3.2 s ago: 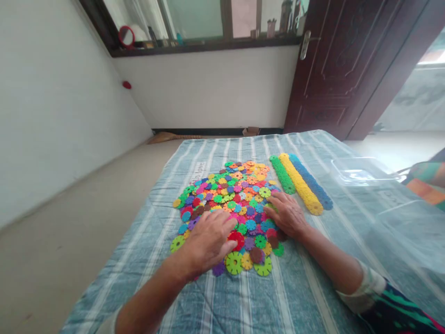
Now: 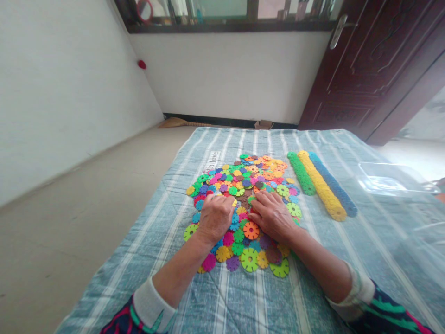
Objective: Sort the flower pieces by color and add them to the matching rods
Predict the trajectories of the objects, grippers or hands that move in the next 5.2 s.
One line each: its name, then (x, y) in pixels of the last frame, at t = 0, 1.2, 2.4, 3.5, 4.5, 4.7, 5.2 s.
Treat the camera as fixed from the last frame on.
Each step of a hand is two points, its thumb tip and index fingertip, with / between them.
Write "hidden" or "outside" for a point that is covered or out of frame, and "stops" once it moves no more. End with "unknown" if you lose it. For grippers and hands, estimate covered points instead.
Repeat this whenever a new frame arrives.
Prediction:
yellow flower piece: (234, 202) (238, 204) (238, 206) (240, 210) (244, 211) (246, 211) (241, 223)
left hand: (232, 204)/(232, 208) (231, 208)/(234, 207) (233, 212)/(236, 216) (235, 211)/(240, 208) (239, 210)/(247, 203) (244, 212)/(249, 202) (216, 201)/(217, 200)
right hand: (247, 216)/(253, 212) (247, 216)/(254, 213) (249, 214)/(255, 213) (248, 214)/(254, 213) (249, 213)/(250, 211) (247, 213)/(247, 218) (246, 223)/(248, 231)

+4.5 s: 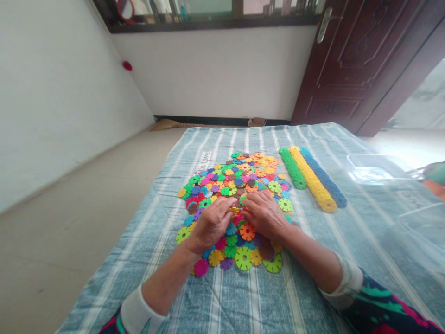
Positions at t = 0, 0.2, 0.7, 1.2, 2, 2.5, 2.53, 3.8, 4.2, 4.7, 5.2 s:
yellow flower piece: (235, 211) (237, 211) (233, 223) (247, 203) (251, 199) (252, 198) (252, 198) (262, 188) (263, 188) (269, 182) (273, 176)
left hand: (230, 210)/(238, 203) (235, 212)/(240, 202) (208, 203)/(209, 201) (206, 203)/(209, 203) (217, 204)/(212, 195) (219, 205)/(214, 197) (220, 205)/(215, 197) (237, 218)/(241, 215) (254, 238)/(253, 219) (258, 248)/(260, 224) (263, 251)/(266, 225)
right hand: (242, 212)/(242, 210) (238, 213)/(239, 217) (238, 223)/(240, 230) (250, 206)/(253, 212) (255, 201)/(258, 207) (255, 200)/(258, 207) (255, 200)/(258, 207) (265, 191)/(267, 198) (264, 192)/(267, 200) (272, 186)/(275, 194) (271, 179)/(281, 190)

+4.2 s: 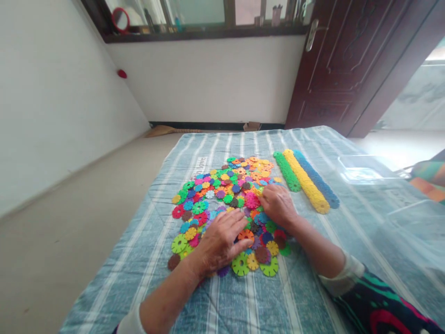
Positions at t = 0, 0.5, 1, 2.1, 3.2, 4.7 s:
yellow flower piece: (259, 192) (265, 185) (268, 179) (276, 175) (320, 203) hidden
left hand: (250, 242)/(250, 223) (256, 252)/(257, 228) (260, 256)/(263, 228) (262, 213)/(261, 198) (230, 211)/(228, 202) (228, 244)/(229, 230)
right hand: (260, 196)/(263, 203) (267, 190)/(270, 197) (266, 183)/(276, 194) (274, 178)/(279, 188) (331, 204)/(330, 211) (243, 234)/(240, 229)

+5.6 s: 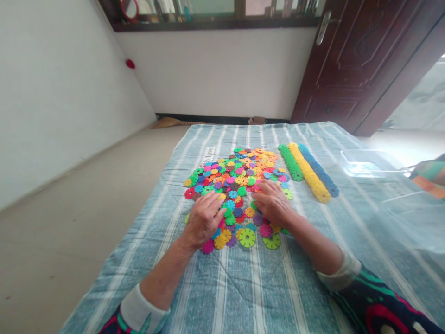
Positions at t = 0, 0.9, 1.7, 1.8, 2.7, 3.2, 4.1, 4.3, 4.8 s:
left hand: (223, 209)/(226, 202) (215, 208)/(215, 202) (200, 197)/(203, 198) (198, 196)/(201, 198) (208, 207)/(207, 200) (199, 202)/(204, 201) (207, 219)/(200, 205) (199, 213)/(198, 209) (193, 208)/(195, 208)
right hand: (255, 201)/(252, 200) (240, 211)/(240, 200) (232, 226)/(233, 212) (226, 234)/(222, 217) (219, 250)/(215, 231) (234, 219)/(238, 217) (228, 226)/(230, 221) (230, 225)/(233, 221) (232, 222)/(233, 220)

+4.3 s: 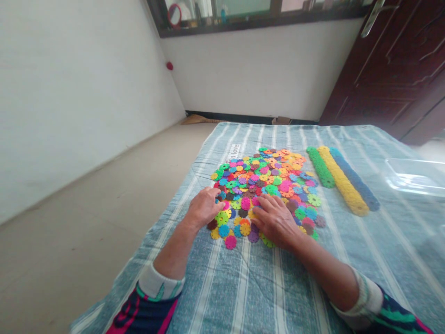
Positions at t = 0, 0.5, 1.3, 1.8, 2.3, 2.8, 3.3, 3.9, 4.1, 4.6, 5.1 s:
yellow flower piece: hidden hidden hidden hidden (225, 201) (236, 207) (274, 202) (356, 197) (356, 201) (356, 204) hidden
right hand: (252, 219)/(254, 216) (254, 217)/(255, 215) (254, 217)/(256, 215) (229, 220)/(227, 215) (225, 220)/(224, 209) (235, 213)/(241, 214) (275, 203)/(280, 211) (365, 195)/(359, 195) (369, 201)/(361, 200) (373, 200)/(364, 203) (339, 198)/(335, 198)

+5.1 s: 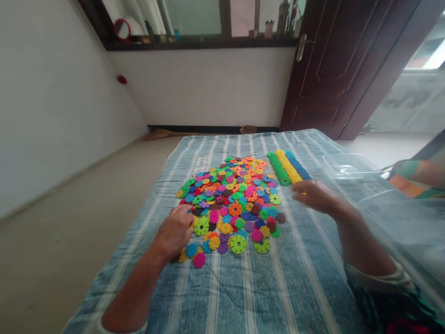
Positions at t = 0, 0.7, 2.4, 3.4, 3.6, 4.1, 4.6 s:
left hand: (189, 227)/(191, 230) (193, 218)/(194, 225) (228, 229)/(227, 219) (220, 223)/(221, 215) (210, 216)/(210, 209) (202, 249)/(200, 226) (200, 255)/(196, 226)
right hand: (294, 197)/(292, 197) (264, 211)/(260, 212) (284, 197)/(282, 202) unknown

